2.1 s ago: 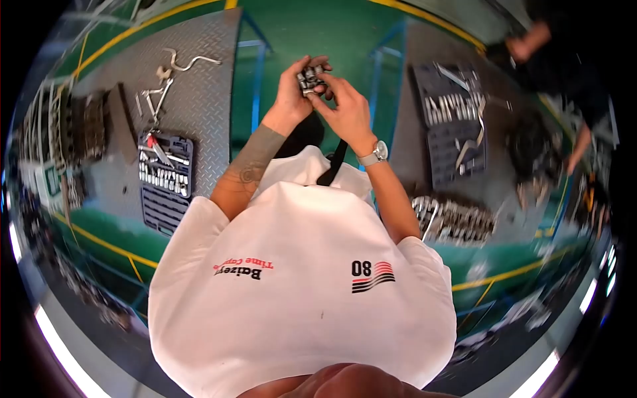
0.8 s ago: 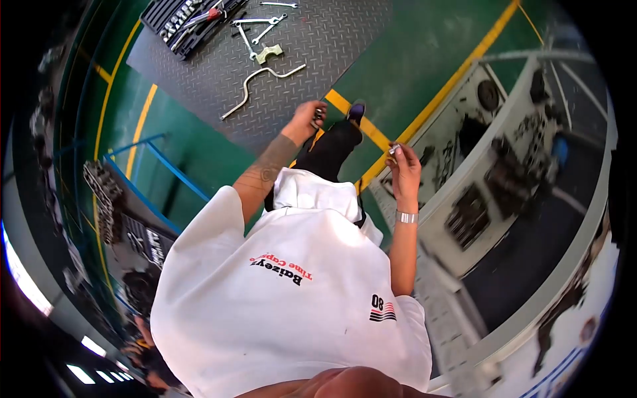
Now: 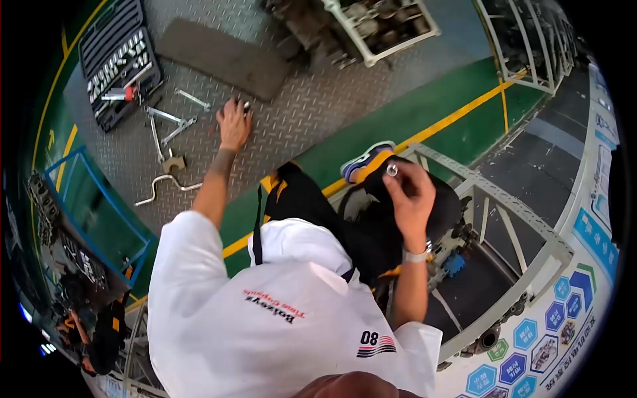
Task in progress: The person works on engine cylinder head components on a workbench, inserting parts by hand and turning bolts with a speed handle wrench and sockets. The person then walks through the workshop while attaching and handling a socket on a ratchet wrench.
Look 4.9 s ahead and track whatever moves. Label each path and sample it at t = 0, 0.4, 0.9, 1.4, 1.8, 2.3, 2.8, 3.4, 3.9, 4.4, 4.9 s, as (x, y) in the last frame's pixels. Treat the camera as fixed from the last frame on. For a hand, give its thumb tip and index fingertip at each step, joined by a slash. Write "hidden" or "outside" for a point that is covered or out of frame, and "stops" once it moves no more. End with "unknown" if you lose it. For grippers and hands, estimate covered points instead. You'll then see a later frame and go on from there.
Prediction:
single chrome socket: (392, 170) (403, 35) (374, 41) (368, 43) (370, 41) (371, 40) (376, 40) (376, 39) (380, 33) (377, 36) (374, 38)
left hand: (248, 112)/(240, 100) (276, 134)/(267, 125) (269, 146)/(266, 140) (271, 157)/(269, 153) (255, 149)/(254, 145) (259, 163)/(258, 159) (305, 100)/(303, 90) (371, 46)/(369, 30) (374, 41)/(376, 27) (372, 44)/(376, 35) (379, 48)/(381, 37)
right hand: (386, 177)/(394, 166) (401, 39)/(403, 33) (375, 44)/(383, 37) (369, 45)/(379, 38) (370, 43)/(381, 38) (375, 41)/(385, 38) (386, 39)/(388, 36) (384, 36)/(388, 34) (436, 69)/(438, 63) (435, 60)/(438, 48) (463, 46)/(461, 40)

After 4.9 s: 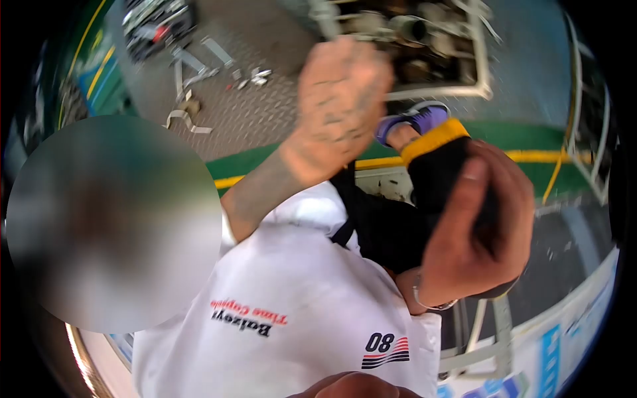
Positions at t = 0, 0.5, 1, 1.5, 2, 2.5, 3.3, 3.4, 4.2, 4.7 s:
bent chrome speed handle: (179, 114) (179, 114) (186, 113) (224, 307) (276, 391) (259, 263) (215, 264) (227, 280) (226, 256) (252, 125)
left hand: (374, 86)/(379, 74) (196, 117)/(194, 118) (195, 123)/(201, 125) (296, 322)/(294, 314) (386, 397)/outside (376, 279)/(334, 273) (347, 248)/(312, 256) (350, 260)/(323, 260) (254, 255)/(236, 239) (254, 130)/(252, 125)
right hand: (479, 160)/(482, 149) (345, 135)/(352, 127) (242, 195)/(242, 186) (276, 383)/(288, 359) unknown

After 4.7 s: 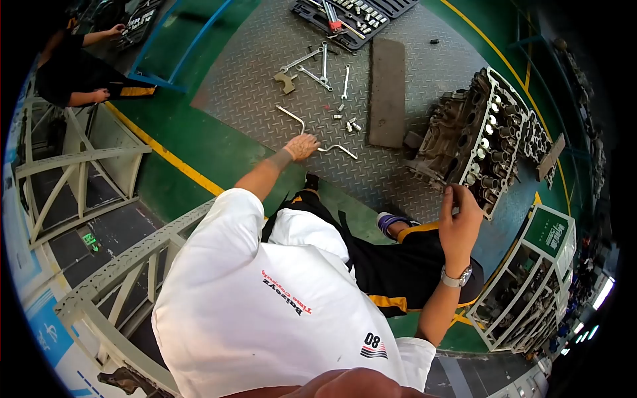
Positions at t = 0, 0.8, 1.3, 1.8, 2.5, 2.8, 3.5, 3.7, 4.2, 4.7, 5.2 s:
chrome combination wrench: (314, 78) (314, 78) (314, 78) (314, 78) (314, 78) (314, 78) (314, 78) (314, 78) (314, 78) (314, 78) (382, 116)
left hand: (313, 151)/(314, 146) (268, 190)/(265, 193) (304, 171)/(301, 169) (270, 182)/(267, 183) (298, 168)/(295, 170) (281, 169)/(279, 171) (277, 150)/(272, 150) (272, 151)/(268, 152) (330, 109)/(325, 110) (337, 93)/(335, 89) (349, 116)/(356, 112)
right hand: (450, 191)/(451, 188) (410, 196)/(419, 185) (396, 202)/(404, 183) (387, 205)/(392, 199) (391, 210)/(398, 198) (391, 210)/(400, 202) (374, 201)/(377, 202) (355, 205)/(358, 204) (355, 194)/(356, 194) (352, 212)/(352, 212) (403, 179)/(404, 175)

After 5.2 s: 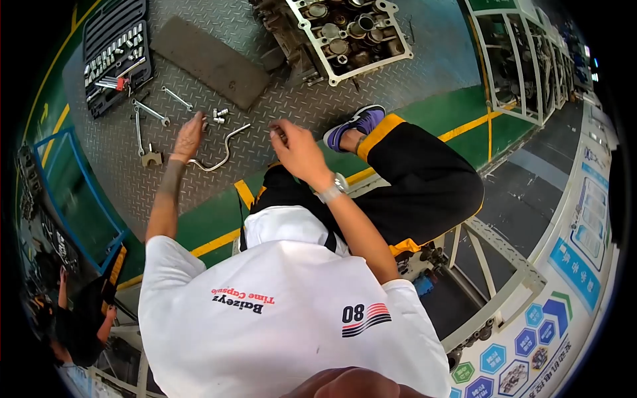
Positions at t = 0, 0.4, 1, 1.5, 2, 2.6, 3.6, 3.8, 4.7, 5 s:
chrome combination wrench: (198, 112) (342, 82) (325, 51) (378, 54) (370, 53) (384, 54) (391, 72) (390, 75) (457, 132) (386, 158)
left hand: (202, 125)/(202, 114) (407, 131)/(425, 102) (419, 84)/(423, 32) (403, 66)/(400, 47) (397, 43)/(383, 37) (385, 53)/(389, 50) (343, 58)/(350, 48) (348, 55)/(350, 54) (359, 65)/(354, 62) (355, 55)/(353, 53)
right hand: (274, 136)/(275, 128) (419, 124)/(427, 93) (414, 81)/(416, 67) (410, 62)/(400, 50) (389, 49)/(402, 57) (391, 45)/(398, 62) (412, 77)/(414, 73) (411, 79)/(415, 78) (491, 143)/(487, 146) (426, 158)/(427, 164)

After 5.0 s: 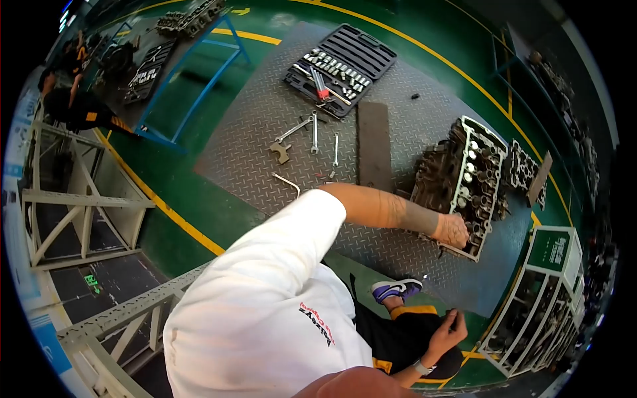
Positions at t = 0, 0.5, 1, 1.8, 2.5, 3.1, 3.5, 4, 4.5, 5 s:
single chrome socket: hidden hidden hidden (96, 138) (106, 96) (157, 204) hidden hidden hidden (191, 170)
chrome combination wrench: (439, 296) (376, 261) (377, 240) stops
left hand: (453, 241)/(452, 239) (452, 243)/(463, 231) (160, 254)/(162, 254) (92, 141)/(94, 136) (109, 95)/(103, 92) (156, 196)/(158, 202) (164, 240)/(165, 246) (170, 221)/(170, 228) (177, 227)/(177, 233) (194, 169)/(197, 170)
right hand: (455, 309)/(450, 315) (381, 270)/(377, 272) (377, 255)/(374, 258) (333, 264)/(328, 268) (322, 197)/(319, 204) (328, 111)/(331, 114) (330, 99)/(333, 100) (318, 106)/(321, 103) (305, 102)/(304, 104) (330, 74)/(322, 82)

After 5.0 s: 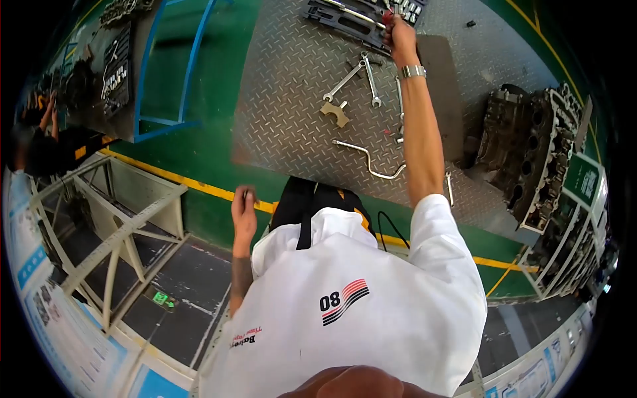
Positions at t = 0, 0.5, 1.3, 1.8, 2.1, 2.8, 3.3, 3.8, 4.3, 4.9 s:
single chrome socket: (247, 195) (349, 118) (365, 139) (318, 163) (318, 175) (302, 168) (293, 117) hidden hidden (305, 187)
hex key set in red holder: (389, 20) (363, 130) (328, 110) (309, 101) (309, 101) (309, 101) (309, 101) (320, 89) (338, 95) (327, 162)
long steel hex key: hidden hidden (481, 198) (446, 165) (427, 161) (399, 166) (387, 130) (374, 104) stops
long steel hex key: hidden hidden hidden hidden hidden hidden hidden hidden (252, 77) (412, 256)
left hand: (251, 193)/(255, 191) (362, 134)/(362, 122) (385, 162)/(383, 135) (337, 182)/(334, 164) (329, 187)/(331, 175) (313, 166)/(309, 159) (301, 117)/(295, 115) (306, 87)/(304, 92) (230, 67)/(228, 77) (314, 190)/(308, 169)
right hand: (395, 14)/(382, 23) (354, 136)/(357, 145) (484, 303)/(453, 297) (449, 331)/(413, 322) (436, 302)/(410, 312) (352, 254)/(357, 251) (377, 149)/(376, 151) (327, 107)/(332, 91) (335, 102)/(342, 83) (486, 262)/(419, 264)

